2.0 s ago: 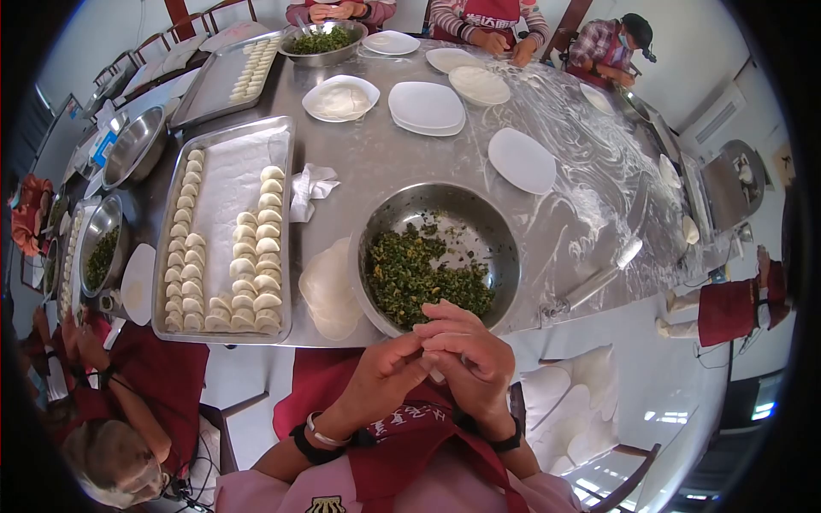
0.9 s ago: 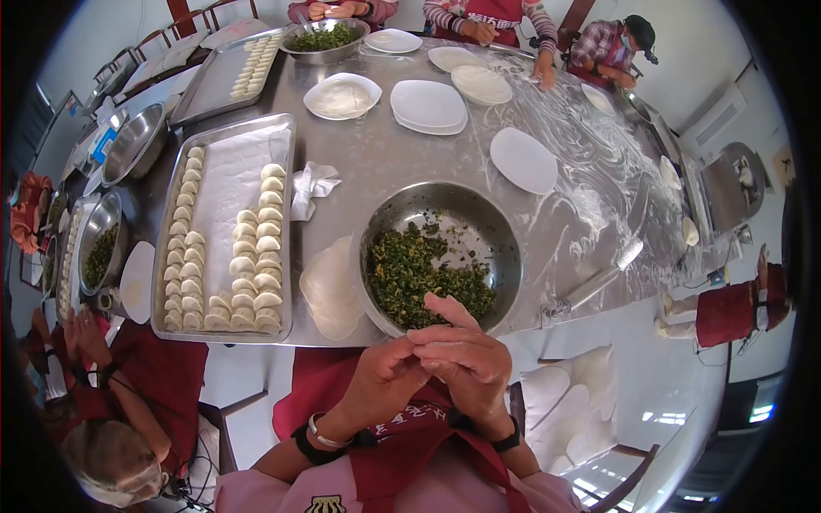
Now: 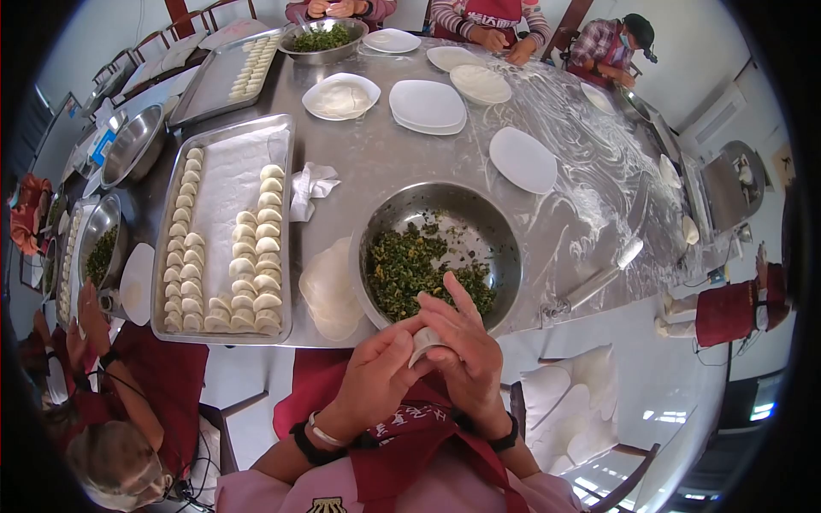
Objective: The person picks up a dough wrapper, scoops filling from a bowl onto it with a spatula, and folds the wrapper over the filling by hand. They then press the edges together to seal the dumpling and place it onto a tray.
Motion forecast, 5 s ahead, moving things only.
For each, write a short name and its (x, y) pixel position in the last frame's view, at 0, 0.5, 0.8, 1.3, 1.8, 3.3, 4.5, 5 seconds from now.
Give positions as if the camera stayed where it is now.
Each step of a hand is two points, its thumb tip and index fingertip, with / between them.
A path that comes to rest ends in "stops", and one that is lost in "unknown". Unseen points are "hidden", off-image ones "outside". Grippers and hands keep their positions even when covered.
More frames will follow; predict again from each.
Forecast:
white folded dumpling: (426, 342) (430, 336) (431, 338) (433, 340) (432, 348) hidden (423, 344) (288, 311)
left hand: (405, 333)/(430, 311) (409, 336)/(431, 300) (413, 340)/(434, 301) (411, 338)/(438, 305) (405, 335)/(444, 318) (413, 339)/(456, 356) (397, 327)/(435, 316) (301, 320)/(307, 290)
right hand: (421, 349)/(422, 315) (432, 348)/(443, 317) (441, 341)/(447, 324) (437, 341)/(445, 320) (431, 353)/(437, 328) (422, 367)/(420, 354) (413, 352)/(426, 311) (487, 332)/(482, 311)

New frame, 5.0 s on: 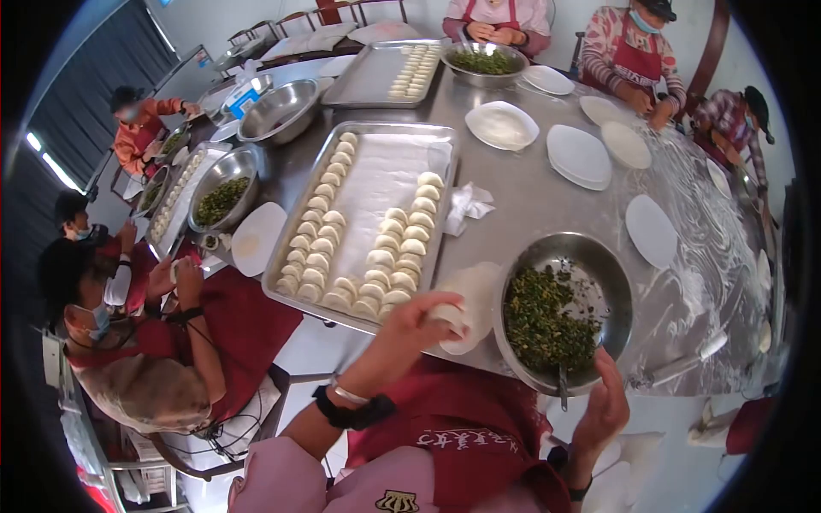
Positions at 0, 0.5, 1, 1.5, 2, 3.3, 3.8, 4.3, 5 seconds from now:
white folded dumpling: (445, 317) (345, 260) (348, 266) stops
flat metal filling spatula: (563, 385) (563, 385) (563, 385) (563, 385) (563, 385) (551, 392) (551, 389) (593, 380) (588, 325)
left hand: (449, 327)/(463, 303) (346, 263)/(352, 249) (344, 265)/(349, 257) (337, 266)/(347, 256) (338, 262)/(348, 254) (455, 306)/(465, 286) (474, 285)/(473, 279) (467, 292)/(477, 283) (464, 301)/(465, 294)
right hand: (599, 381)/(600, 363) (593, 390)/(590, 378) (591, 392)/(587, 380) (587, 395)/(584, 382) (586, 396)/(583, 384) (565, 399)/(560, 382) (555, 398)/(555, 382) (606, 376)/(607, 370) (607, 318)/(603, 318)

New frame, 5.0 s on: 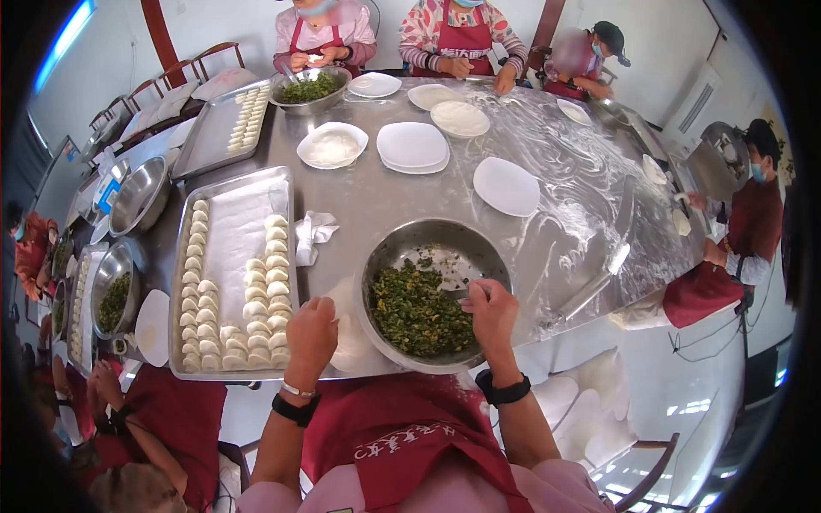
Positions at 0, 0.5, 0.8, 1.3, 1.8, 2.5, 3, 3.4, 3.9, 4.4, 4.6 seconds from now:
round white dumpling wrapper: (343, 319) (338, 320) (349, 315) (370, 318) (402, 306) (403, 320) (408, 332) (412, 337) (387, 331) (375, 323) (382, 319)
flat metal filling spatula: (459, 296) (455, 294) (452, 296) (464, 295) (446, 306) (453, 317) (447, 323) (446, 329) (474, 285) (464, 290) (469, 291)
left hand: (333, 321)/(330, 314) (330, 317)/(326, 317) (330, 312)/(336, 304) (369, 329)/(371, 305) (371, 298)/(395, 282) (363, 305)/(397, 298) (371, 314)/(403, 309) (374, 317)/(408, 313) (359, 317)/(384, 309) (351, 309)/(372, 298) (356, 306)/(378, 296)
right hand: (474, 284)/(471, 285) (476, 283)/(469, 284) (476, 286)/(468, 287) (492, 289)/(483, 288) (478, 309)/(469, 305) (495, 309)/(482, 308) (482, 307)/(472, 307) (482, 309)/(471, 311) (503, 273)/(499, 274) (488, 279)/(482, 280) (497, 281)/(488, 281)

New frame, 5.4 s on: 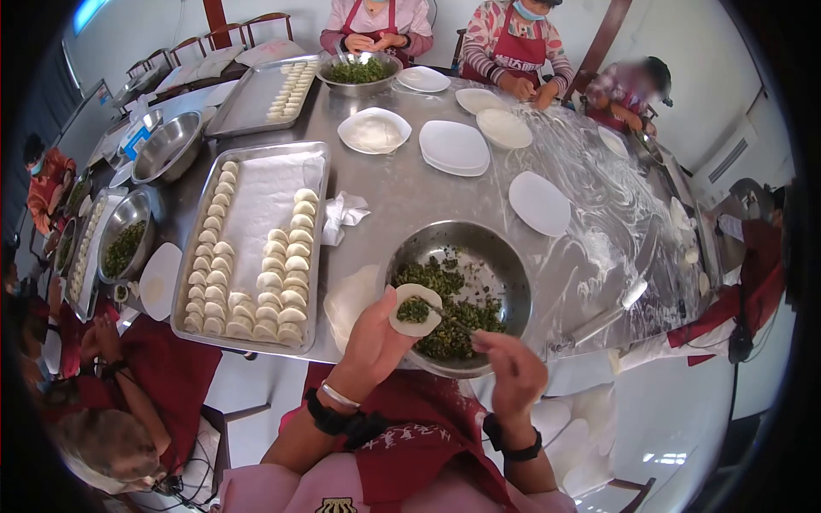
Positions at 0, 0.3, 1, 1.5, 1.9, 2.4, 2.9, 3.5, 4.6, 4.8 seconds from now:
round white dumpling wrapper: (414, 309) (427, 330) (436, 336) (454, 347) (449, 349) (450, 342) (451, 324) (456, 336) (456, 352) (456, 354)
flat metal filling spatula: (459, 324) (468, 333) (473, 382) hidden hidden hidden hidden hidden hidden hidden
left hand: (392, 287)/(422, 285) (405, 307)/(434, 308) (416, 315)/(442, 311) (454, 355)/(463, 332) (455, 360)/(461, 331) (454, 352)/(460, 322) (446, 334)/(448, 309) (454, 346)/(460, 322) (449, 356)/(458, 331) (447, 359)/(456, 331)
right hand: (486, 351)/(487, 335) (510, 324)/(495, 324) (457, 384)/(466, 364) (457, 365)/(465, 354) (458, 351)/(465, 342) (459, 346)/(464, 337) (465, 343)/(476, 323) (464, 343)/(475, 332) (459, 355)/(470, 334) (455, 359)/(462, 338)

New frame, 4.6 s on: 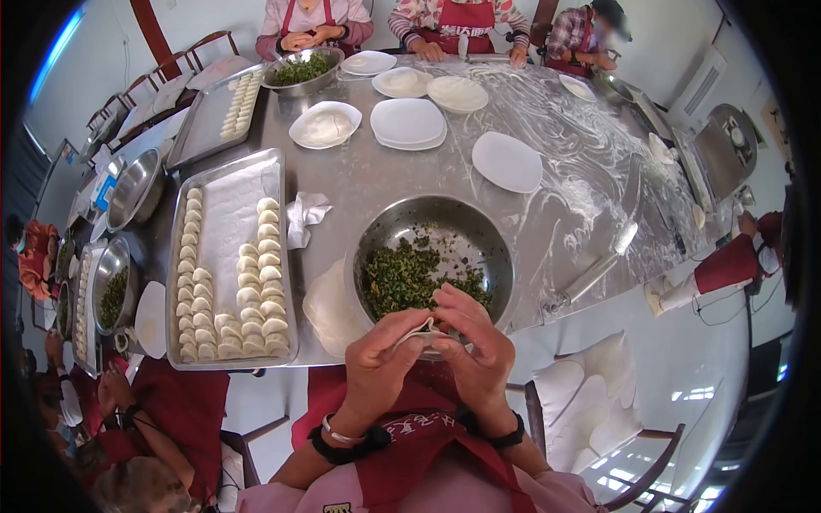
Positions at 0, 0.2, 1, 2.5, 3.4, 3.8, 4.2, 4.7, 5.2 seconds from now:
round white dumpling wrapper: (425, 336) (425, 339) (415, 340) (412, 349) (420, 353) (422, 365) (418, 381) (401, 372) (396, 388)
left hand: (420, 342)/(424, 314) (417, 345)/(423, 314) (419, 348)/(420, 305) (424, 358)/(431, 320) (422, 357)/(411, 306) (422, 376)/(430, 333) (421, 380)/(423, 341) (412, 383)/(409, 349) (366, 384)/(402, 359)
right hand: (428, 340)/(435, 315) (423, 345)/(427, 320) (428, 344)/(429, 325) (416, 355)/(419, 335) (414, 349)/(418, 336) (406, 366)/(406, 347) (402, 378)/(405, 361) (390, 380)/(388, 357) (393, 398)/(393, 360)

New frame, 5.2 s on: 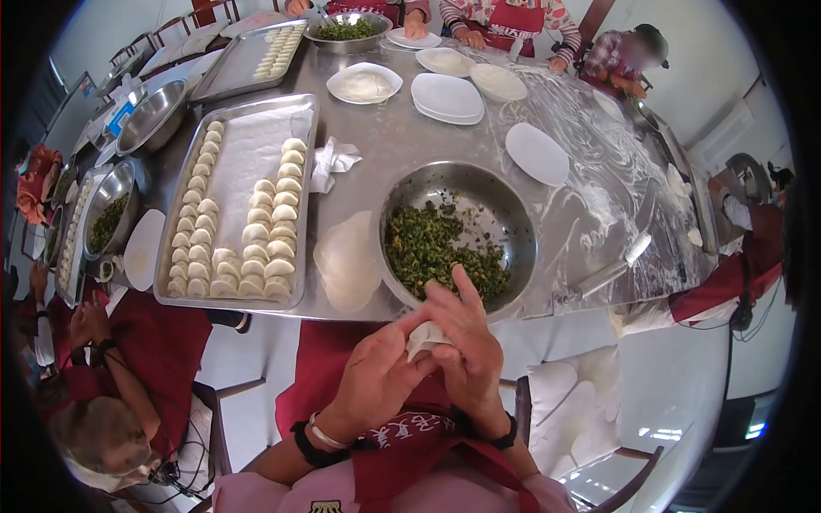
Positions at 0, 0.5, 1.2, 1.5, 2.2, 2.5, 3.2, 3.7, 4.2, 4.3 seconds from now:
round white dumpling wrapper: (426, 339) (434, 347) (434, 343) (437, 346) (425, 362) (426, 349) (427, 328) (428, 333) (427, 341) (427, 342)
left hand: (394, 329)/(434, 308) (414, 340)/(439, 310) (416, 338)/(443, 306) (410, 337)/(442, 313) (409, 333)/(452, 330) (447, 355)/(451, 321) (428, 342)/(432, 305) (431, 347)/(439, 316) (431, 350)/(441, 325) (432, 352)/(443, 327)
right hand: (423, 348)/(426, 306) (424, 354)/(437, 301) (440, 343)/(449, 331) (435, 355)/(445, 328) (433, 368)/(436, 356) (429, 356)/(431, 342) (427, 329)/(432, 317) (426, 332)/(431, 322) stops

